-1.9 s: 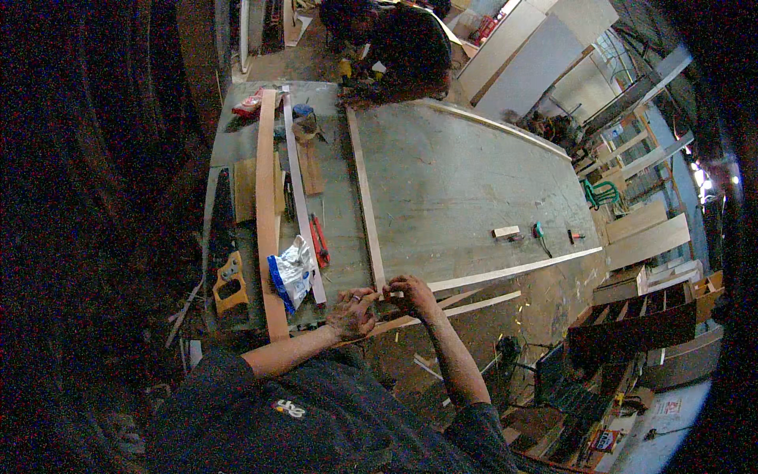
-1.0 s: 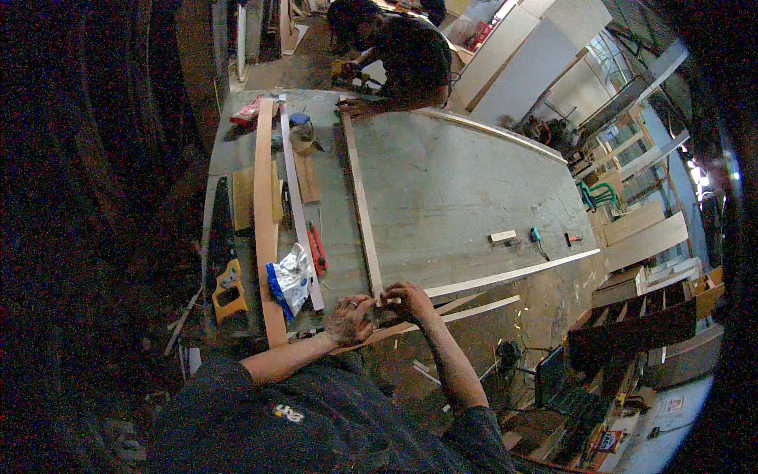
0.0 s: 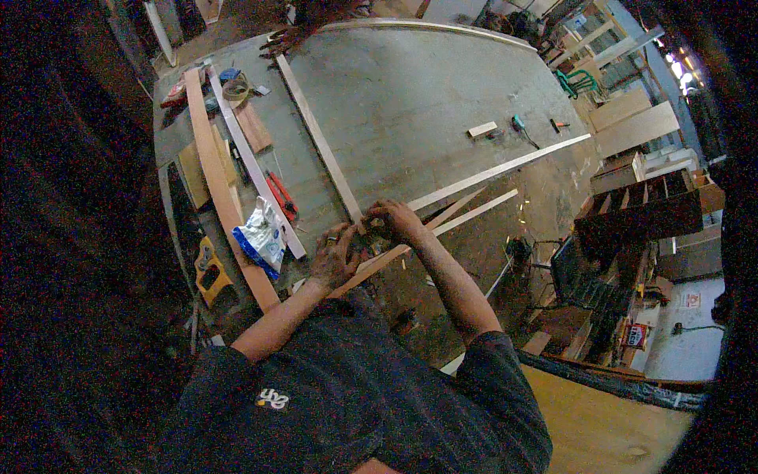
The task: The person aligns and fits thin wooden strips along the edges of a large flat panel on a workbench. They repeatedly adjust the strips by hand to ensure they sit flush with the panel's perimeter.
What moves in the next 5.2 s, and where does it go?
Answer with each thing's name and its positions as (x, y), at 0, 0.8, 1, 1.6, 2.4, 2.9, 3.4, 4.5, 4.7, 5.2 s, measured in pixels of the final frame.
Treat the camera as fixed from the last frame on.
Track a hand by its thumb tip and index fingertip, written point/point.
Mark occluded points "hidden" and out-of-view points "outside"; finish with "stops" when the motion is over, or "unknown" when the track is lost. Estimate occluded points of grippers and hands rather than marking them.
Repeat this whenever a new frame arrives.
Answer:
left hand: (357, 253)/(351, 227) (358, 255)/(356, 233) (356, 258)/(358, 237) (362, 248)/(363, 229) (358, 245)/(362, 232) (347, 242)/(353, 232) (338, 227)/(356, 214) (347, 218)/(356, 215) stops
right hand: (376, 227)/(370, 216) (368, 220)/(364, 203) (366, 219)/(365, 207) (360, 218)/(361, 207) (362, 212)/(361, 206) (364, 213)/(360, 202) (374, 216)/(372, 207) (362, 227)/(364, 215) (366, 231)/(365, 215) (372, 229)/(371, 215)

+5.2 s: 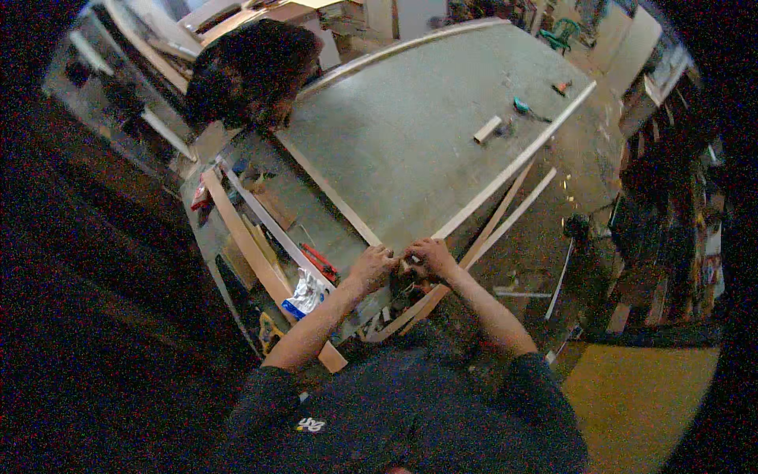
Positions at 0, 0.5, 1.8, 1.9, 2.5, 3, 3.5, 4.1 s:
wide pinkish-brown wooden strip: (253, 257) (253, 257) (253, 257) (253, 257) (253, 257) (259, 257) (224, 257) (307, 210)
left hand: (386, 267)/(395, 260) (398, 283)/(401, 270) (396, 281)/(400, 267) (391, 278)/(397, 260) (391, 279)/(395, 259) (285, 274)/(261, 269) (242, 264)/(226, 259) (310, 209)/(295, 208)

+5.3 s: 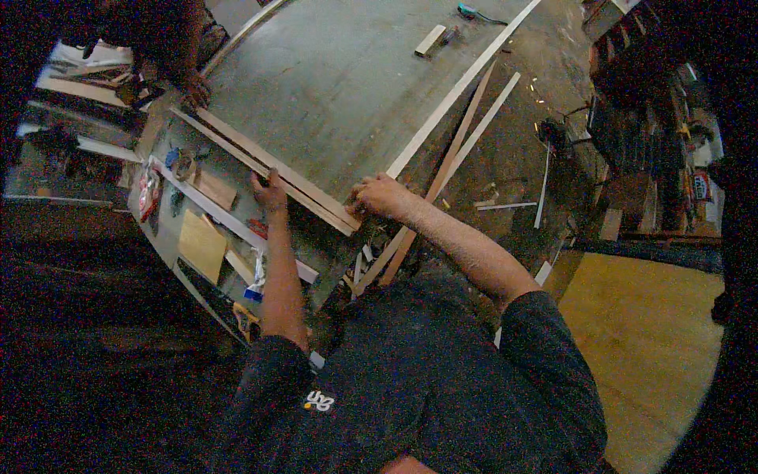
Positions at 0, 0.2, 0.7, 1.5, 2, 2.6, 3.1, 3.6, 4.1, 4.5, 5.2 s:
wide pinkish-brown wooden strip: (256, 167) (257, 166) (270, 160) (275, 160) (273, 162) (256, 158) (239, 154) (235, 154) (234, 152) (232, 151) (243, 153)
left hand: (268, 161)/(252, 162) (329, 221)/(300, 208) (342, 230)/(307, 212) (344, 231)/(309, 211) (358, 235)/(319, 216) (368, 247)/(343, 224) (386, 230)/(355, 212) (358, 222)/(320, 202) (353, 225)/(325, 204) (354, 226)/(326, 204) (337, 225)/(309, 201)
right hand: (365, 205)/(354, 201) (365, 208)/(358, 205) (361, 212)/(357, 207) (354, 215)/(353, 210) (359, 218)/(353, 213) (378, 215)/(367, 216) (374, 212)/(370, 204) (353, 198)/(349, 194) (362, 203)/(346, 199) (358, 206)/(350, 201) (343, 202)/(337, 194)

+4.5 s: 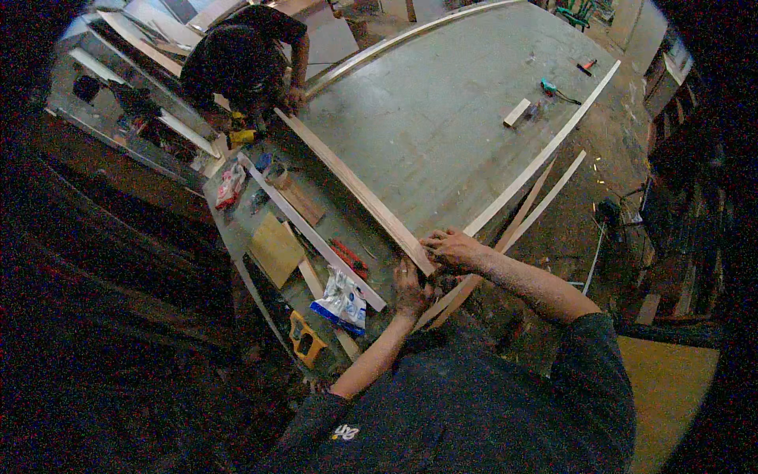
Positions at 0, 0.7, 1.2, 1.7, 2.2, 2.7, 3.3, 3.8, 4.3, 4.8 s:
left hand: (430, 280)/(411, 254) (417, 276)/(398, 248) (414, 277)/(400, 250) (416, 275)/(403, 248) (418, 275)/(406, 247) (415, 266)/(403, 245) (414, 253)/(408, 250) (414, 254)/(405, 249) (418, 255)/(410, 259) (424, 253)/(414, 253)

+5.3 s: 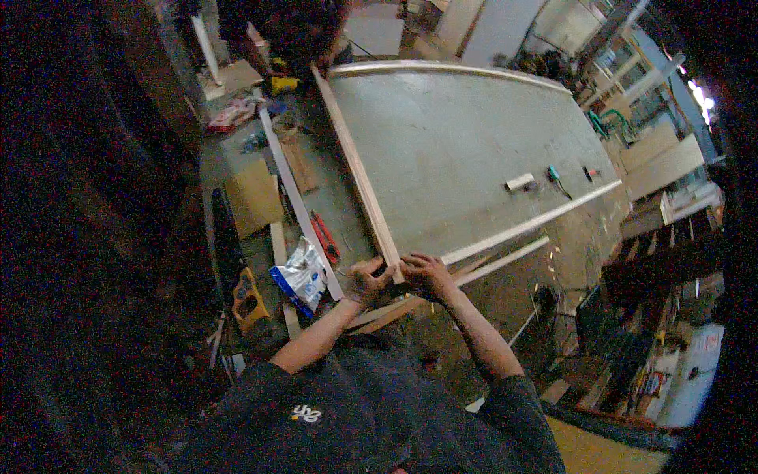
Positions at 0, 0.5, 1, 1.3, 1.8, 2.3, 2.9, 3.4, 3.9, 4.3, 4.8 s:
left hand: (394, 268)/(384, 265) (391, 266)/(384, 262) (383, 270)/(389, 250) (369, 266)/(387, 258) (371, 257)/(382, 256) (376, 258)/(385, 258) (376, 259)/(386, 258) (375, 257)/(391, 256) (378, 257)/(392, 258) stops
right hand: (408, 285)/(402, 265) (405, 282)/(396, 264) (400, 278)/(388, 263) (398, 278)/(387, 260) (398, 269)/(382, 257) (398, 273)/(388, 256) (399, 274)/(388, 262) stops

